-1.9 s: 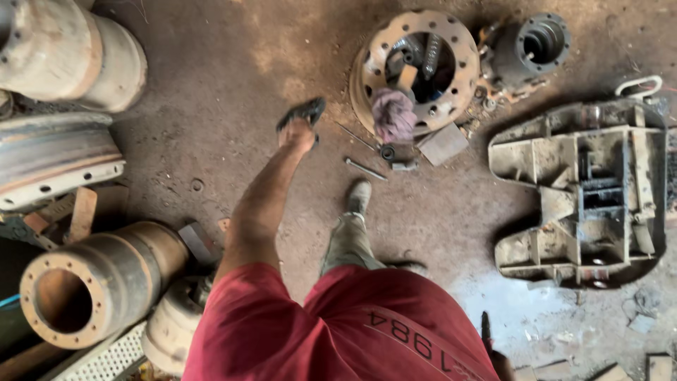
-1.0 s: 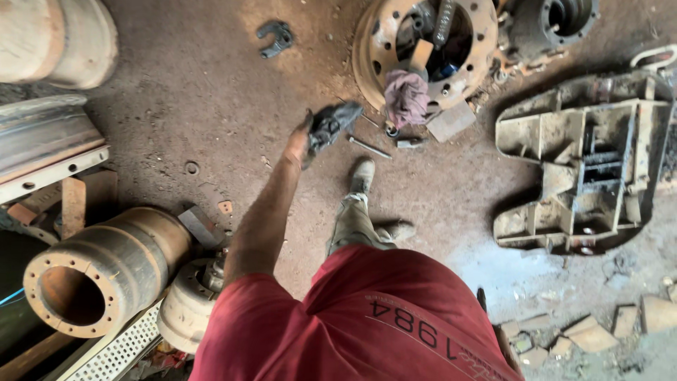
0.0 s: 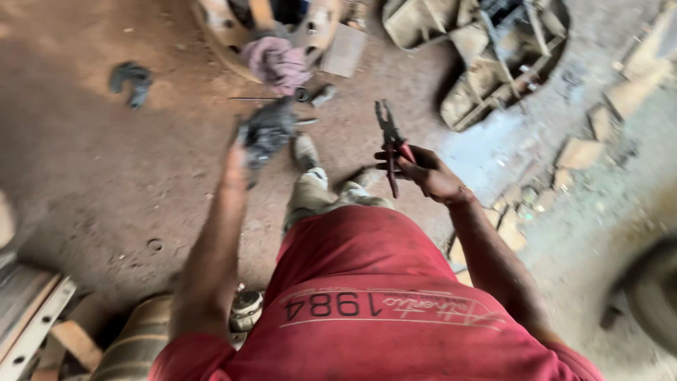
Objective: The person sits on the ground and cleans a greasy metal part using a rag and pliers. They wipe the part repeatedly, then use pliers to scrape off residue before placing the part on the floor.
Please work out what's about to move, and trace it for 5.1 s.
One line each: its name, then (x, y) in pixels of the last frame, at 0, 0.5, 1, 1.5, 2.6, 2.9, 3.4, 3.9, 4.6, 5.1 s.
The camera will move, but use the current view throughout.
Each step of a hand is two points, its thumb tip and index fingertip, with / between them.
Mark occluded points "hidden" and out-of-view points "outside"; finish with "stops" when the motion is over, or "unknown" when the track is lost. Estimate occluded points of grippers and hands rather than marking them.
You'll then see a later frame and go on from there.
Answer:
dark greasy rag: (269, 131) (345, 125) (362, 128) (359, 123) (276, 167) (232, 214) (232, 161) (293, 134) (357, 142) (321, 161)
red-handled pliers: (391, 143) (395, 143) (385, 137) (389, 145) (366, 166) (242, 129) (193, 8) stops
left hand: (239, 120)/(278, 108) (317, 109)/(330, 100) (371, 130)/(371, 117) (355, 103)/(358, 109) (272, 152)/(273, 157) (227, 201)/(240, 202) (212, 149)/(240, 141) (293, 119)/(304, 119) (367, 128)/(373, 133) (326, 140)/(329, 144)
right hand: (399, 159)/(384, 149) (407, 172)/(392, 153) (400, 168)/(391, 154) (396, 169)/(394, 157) (362, 178)/(373, 189) (266, 159)/(282, 115) (398, 203)/(403, 191) (411, 244)/(413, 237) (383, 290)/(382, 285) (386, 291)/(386, 285)

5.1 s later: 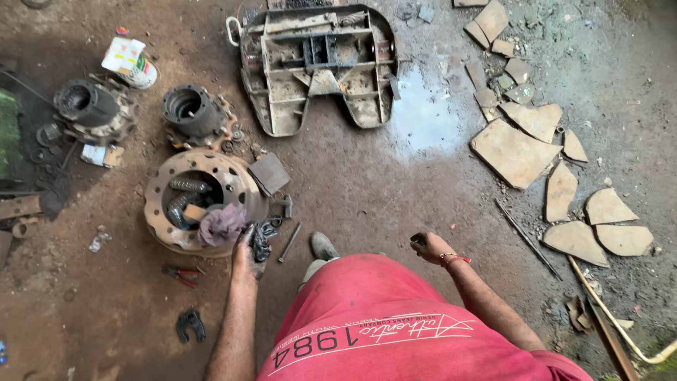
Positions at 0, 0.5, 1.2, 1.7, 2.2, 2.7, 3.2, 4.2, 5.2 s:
dark greasy rag: (263, 237) (281, 213) (328, 161) (339, 144) (330, 115) (304, 97) (320, 80) (304, 99) (294, 92)
left hand: (250, 226)/(254, 226) (273, 200)/(279, 202) (322, 143)/(335, 141) (329, 130)/(334, 131) (324, 99)/(328, 100) (299, 84)/(304, 87) (313, 68)/(319, 72) (294, 86)/(297, 89) (287, 82)/(293, 81)
right hand: (411, 242)/(412, 240) (445, 259)/(443, 259) (476, 202)/(472, 207) (495, 153)/(490, 157) (472, 129)/(467, 134) (448, 123)/(446, 129) (430, 100)/(427, 101) (419, 74)/(416, 79) (425, 80)/(423, 86)

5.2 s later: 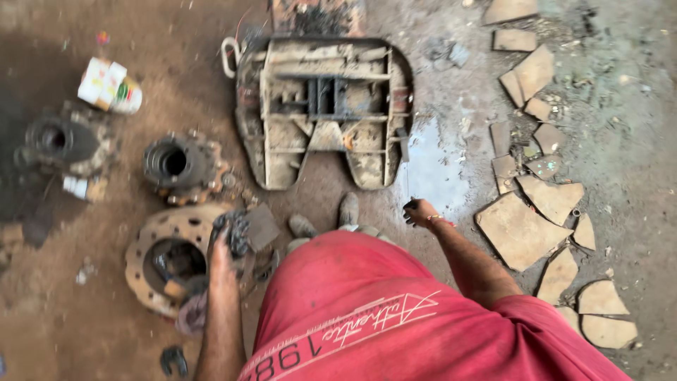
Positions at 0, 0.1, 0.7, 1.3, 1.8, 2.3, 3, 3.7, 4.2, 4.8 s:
dark greasy rag: (235, 232) (235, 232) (240, 228) (236, 226) (232, 233) (230, 238) (231, 240) (231, 244) (237, 252) (227, 260)
left hand: (228, 221)/(237, 215) (230, 223)/(238, 217) (234, 218)/(237, 211) (231, 218)/(234, 209) (227, 234)/(229, 227) (218, 231)/(225, 227) (212, 228)/(221, 226) (215, 227)/(225, 236) (221, 233)/(230, 241) (210, 244)/(222, 247)

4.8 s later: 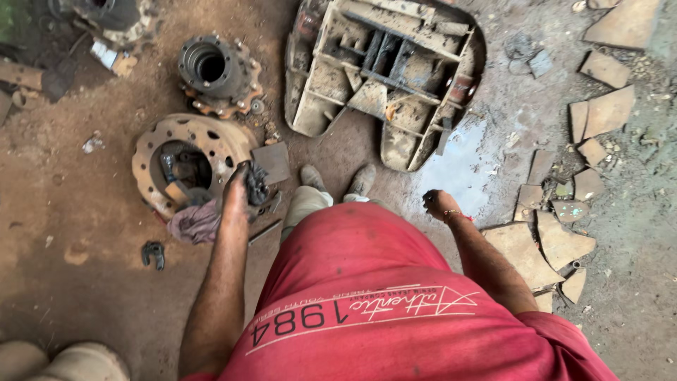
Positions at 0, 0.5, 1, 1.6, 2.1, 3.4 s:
dark greasy rag: (255, 183) (255, 168) (254, 129) (264, 120) (262, 127) (260, 117)
left hand: (245, 162)/(255, 169) (249, 146)/(254, 155) (248, 110)/(257, 115) (258, 101)/(265, 109) (256, 107)/(262, 113) (254, 98)/(262, 105)
right hand: (425, 198)/(422, 198) (421, 188)/(418, 187) (422, 190)/(420, 190) (420, 188)/(417, 188) (417, 183)/(416, 182) (413, 161)/(410, 162)

